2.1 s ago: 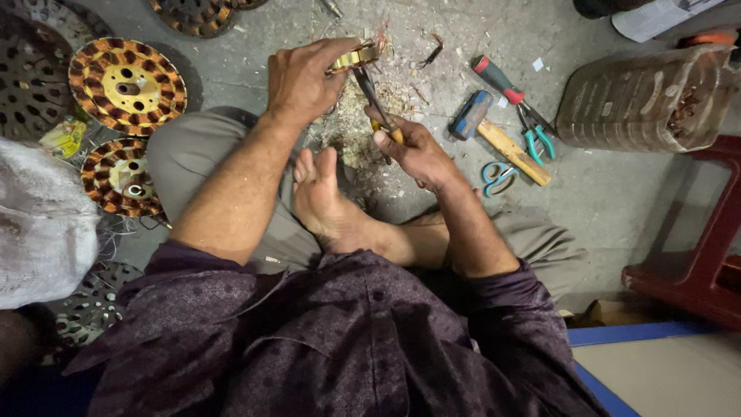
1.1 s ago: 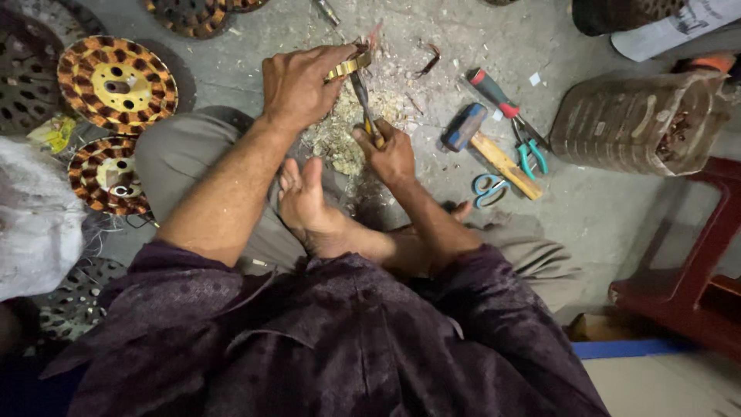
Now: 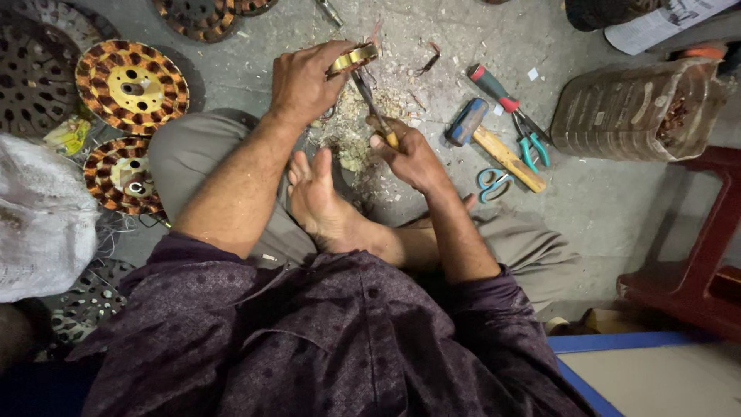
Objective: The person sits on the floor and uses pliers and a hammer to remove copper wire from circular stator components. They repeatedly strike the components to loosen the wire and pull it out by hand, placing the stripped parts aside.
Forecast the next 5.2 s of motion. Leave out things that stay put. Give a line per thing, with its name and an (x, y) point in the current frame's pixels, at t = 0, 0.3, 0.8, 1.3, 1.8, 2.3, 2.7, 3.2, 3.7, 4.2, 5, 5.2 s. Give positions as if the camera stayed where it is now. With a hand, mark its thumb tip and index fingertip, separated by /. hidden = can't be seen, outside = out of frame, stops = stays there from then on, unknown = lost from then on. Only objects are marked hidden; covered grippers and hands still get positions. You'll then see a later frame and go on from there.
small copper-wound stator with yellow rim: (352, 59) (355, 63) (358, 70) (361, 67) (358, 61) (358, 63) (361, 68) (361, 70) (356, 65) (360, 69) (367, 77) (367, 77)
yellow-handled pliers: (376, 114) (379, 116) (381, 114) (379, 111) (384, 109) (383, 117) (384, 119) (380, 120) (382, 110) (390, 114) (382, 127) (383, 126)
left hand: (346, 72)/(351, 43) (346, 79)/(355, 46) (355, 84)/(361, 51) (354, 82)/(362, 49) (360, 73)/(360, 43) (349, 77)/(356, 46) (347, 85)/(361, 53) (345, 87)/(360, 57) (352, 76)/(359, 43) (356, 80)/(363, 56) (351, 89)/(370, 58) (349, 91)/(368, 59)
right hand: (370, 143)/(369, 121) (376, 145)/(376, 131) (375, 130)/(383, 121) (363, 121)/(383, 130) (373, 124)/(386, 133) (380, 147)/(377, 126) (383, 143)/(383, 129) (366, 138)/(381, 136) (372, 118)/(393, 117) (383, 144)/(379, 127) (379, 139)/(387, 126) (372, 136)/(386, 123)

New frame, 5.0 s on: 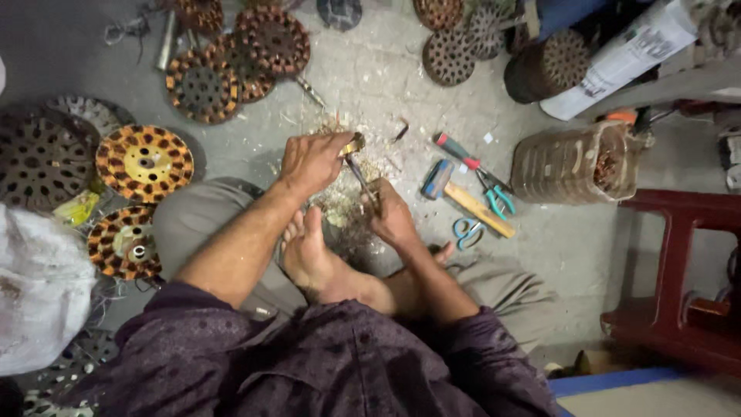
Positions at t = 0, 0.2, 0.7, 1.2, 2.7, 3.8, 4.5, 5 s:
yellow-handled pliers: (365, 188) (365, 187) (360, 178) (374, 172) (368, 179) stops
left hand: (335, 157)/(351, 131) (334, 158)/(349, 132) (335, 151)/(347, 125) (349, 149)/(350, 122) (347, 153)/(351, 130) (349, 149)/(347, 127) (345, 157)/(353, 133) (346, 157)/(351, 132)
right hand: (362, 198)/(369, 186) (356, 196)/(368, 184) (349, 180)/(367, 188) (362, 176)/(372, 192) (363, 195)/(372, 194) (371, 206)/(368, 196) (370, 197)/(371, 184) (356, 197)/(368, 200)

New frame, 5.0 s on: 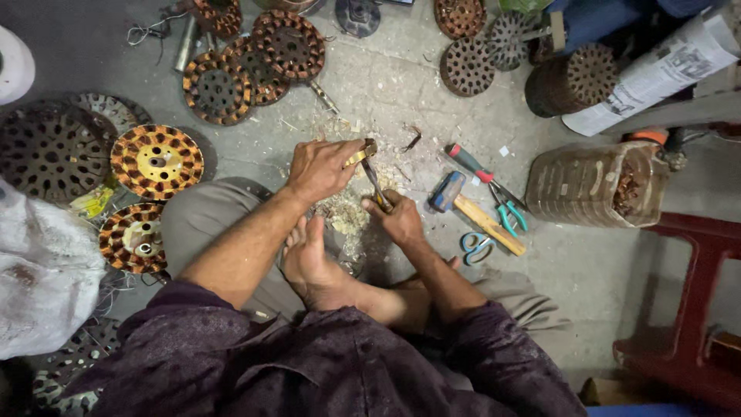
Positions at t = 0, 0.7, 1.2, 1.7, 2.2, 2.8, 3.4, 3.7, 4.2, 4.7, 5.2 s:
right hand: (363, 204)/(376, 207) (370, 193)/(380, 206) (374, 214)/(372, 196) (376, 204)/(385, 186) (363, 201)/(377, 202) (363, 196)/(379, 201) (374, 206)/(372, 190) (375, 215)/(371, 195) (375, 208)/(373, 191) (369, 201)/(379, 190) (362, 196)/(376, 199)

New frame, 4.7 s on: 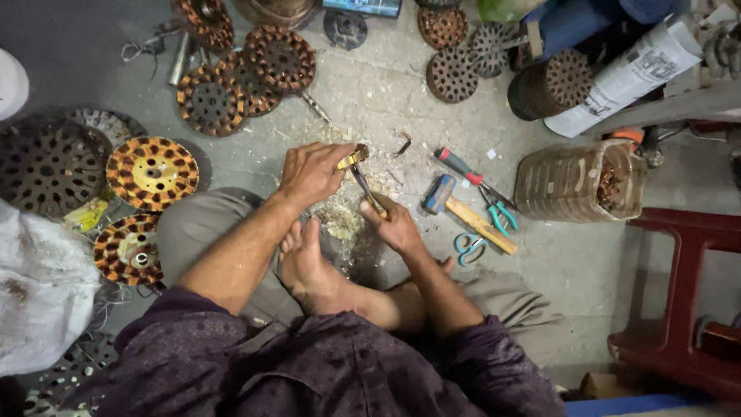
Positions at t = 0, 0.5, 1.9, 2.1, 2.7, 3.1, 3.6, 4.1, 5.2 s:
small copper-wound stator with yellow rim: (351, 158) (346, 157) (341, 161) (345, 174) (346, 181) (344, 185) (341, 168) (341, 163) (356, 166)
yellow-handled pliers: (368, 192) (365, 194) (379, 201) (383, 218) (408, 235) stops
left hand: (339, 173)/(351, 146) (340, 168)/(348, 145) (334, 147)/(340, 146) (343, 163)/(343, 163) (356, 190)/(352, 174) (356, 164)/(353, 155) (337, 148)/(317, 145) (337, 160)/(326, 139) (344, 138)/(337, 142)
right hand: (363, 206)/(372, 196) (356, 202)/(370, 205) (376, 214)/(380, 211) (388, 234)/(385, 220) (347, 219)/(358, 195) (349, 192)/(354, 197) (363, 158)/(358, 160) (405, 189)/(398, 189) (371, 178)/(381, 159)

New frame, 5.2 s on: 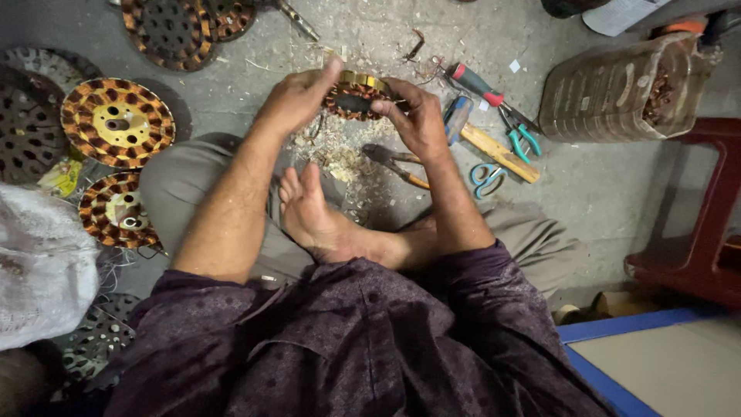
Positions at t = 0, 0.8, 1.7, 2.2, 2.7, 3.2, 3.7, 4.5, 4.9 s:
small copper-wound stator with yellow rim: (355, 95) (345, 76) (345, 81) (351, 88) stops
yellow-handled pliers: (397, 164) (399, 163) (376, 144) (379, 134) (379, 134) (375, 130) (387, 125) (382, 130) (379, 131)
left hand: (338, 60)/(331, 66) (345, 90)/(338, 62) (346, 92)/(344, 65) (343, 100)/(351, 72) (346, 107)/(357, 77) (343, 105)/(354, 70) (346, 100)/(355, 68) (347, 98)/(353, 73) (349, 103)/(357, 77)
right hand: (373, 108)/(384, 83) (405, 172)/(406, 157) (376, 173)/(372, 147) (379, 160)/(372, 140) (373, 155)/(390, 129) (365, 146)/(376, 147) (376, 134)/(398, 145) (381, 159)/(376, 138) (377, 153)/(376, 134)

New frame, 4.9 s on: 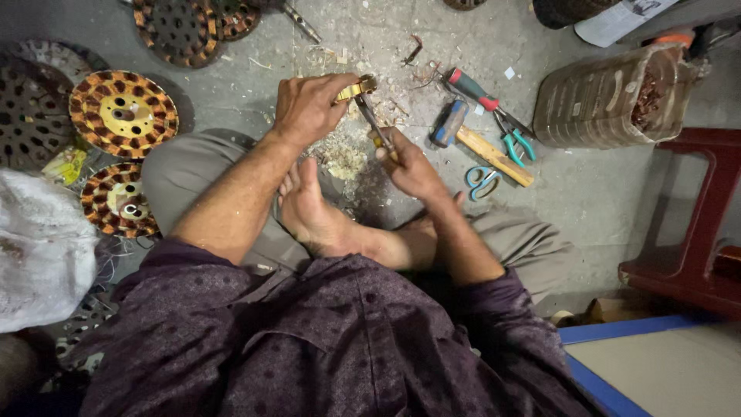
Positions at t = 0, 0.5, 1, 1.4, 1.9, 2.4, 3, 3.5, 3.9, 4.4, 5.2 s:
left hand: (348, 103)/(356, 77) (346, 106)/(354, 74) (350, 99)/(356, 68) (348, 91)/(347, 66) (348, 92)/(349, 64) (348, 94)/(354, 64) (348, 105)/(361, 71) (350, 103)/(359, 74) (346, 107)/(356, 74) (350, 95)/(353, 69) (349, 98)/(357, 67)
right hand: (375, 153)/(374, 135) (361, 153)/(375, 155) (370, 137)/(385, 139) (377, 142)/(372, 134) (383, 153)/(375, 136) (382, 150)/(375, 134) (384, 145)/(380, 137) (368, 152)/(375, 147) (364, 140)/(383, 140) (373, 146)/(384, 155) (381, 156)/(375, 131)

